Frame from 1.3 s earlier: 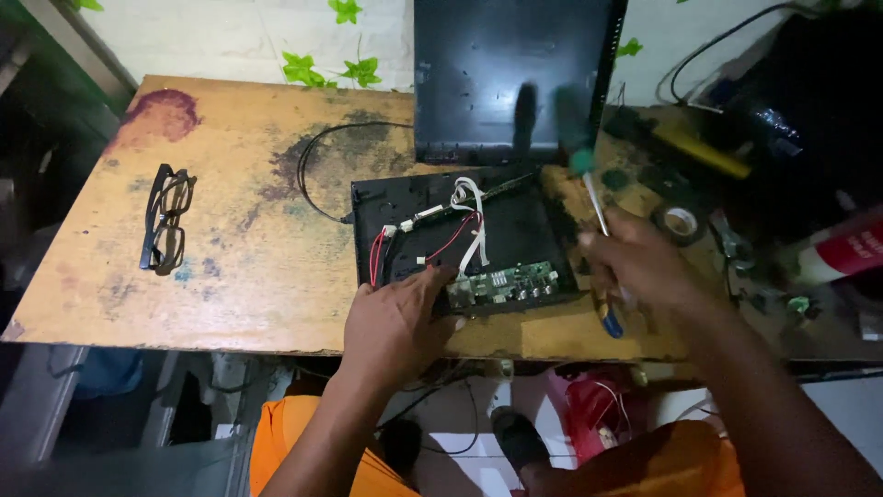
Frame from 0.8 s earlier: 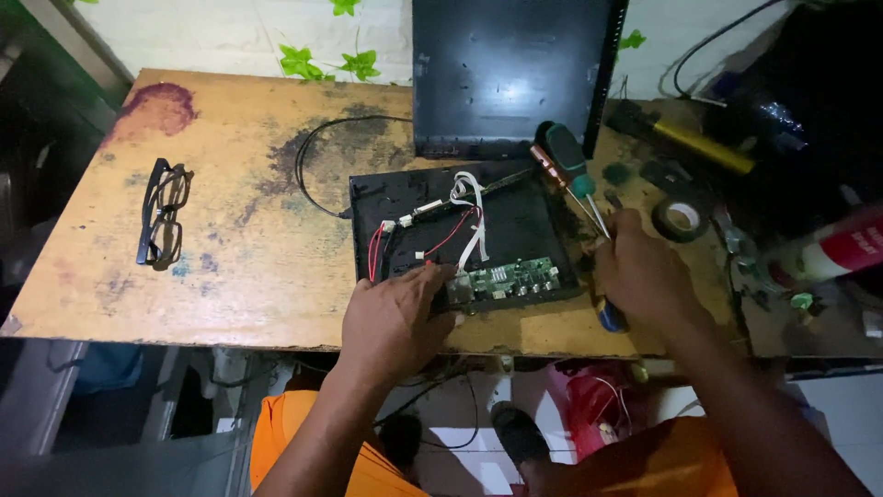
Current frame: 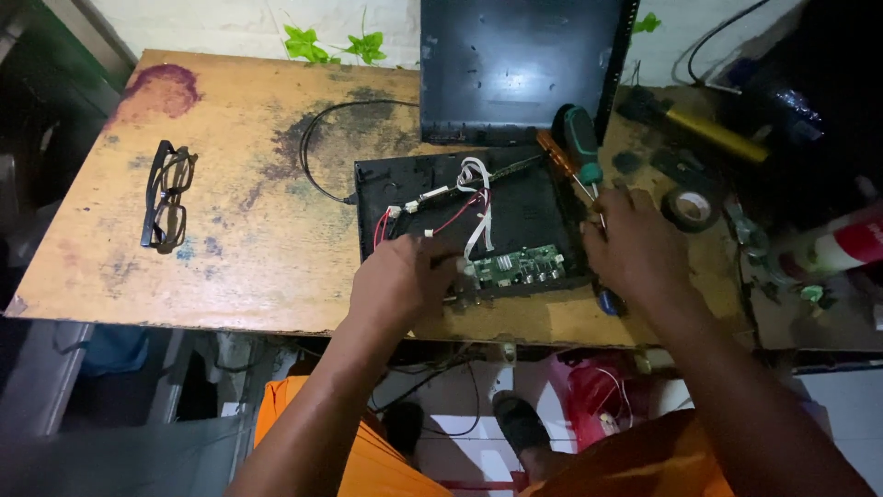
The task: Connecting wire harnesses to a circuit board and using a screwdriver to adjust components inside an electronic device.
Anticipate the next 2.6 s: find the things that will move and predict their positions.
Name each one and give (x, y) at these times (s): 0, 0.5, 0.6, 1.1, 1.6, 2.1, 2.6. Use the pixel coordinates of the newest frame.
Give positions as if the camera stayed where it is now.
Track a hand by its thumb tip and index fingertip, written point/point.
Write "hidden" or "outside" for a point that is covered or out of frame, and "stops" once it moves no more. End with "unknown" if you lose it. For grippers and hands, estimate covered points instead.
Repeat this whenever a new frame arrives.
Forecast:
left hand: (453, 264)/(459, 261) (457, 258)/(457, 263) (457, 257)/(456, 258) (452, 262)/(454, 270) (454, 258)/(459, 264) (452, 258)/(452, 262) (446, 258)/(434, 280)
right hand: (587, 219)/(602, 202) (535, 239)/(535, 230) (495, 249)/(490, 243) (471, 243)/(472, 238) (473, 249)/(472, 247) stops

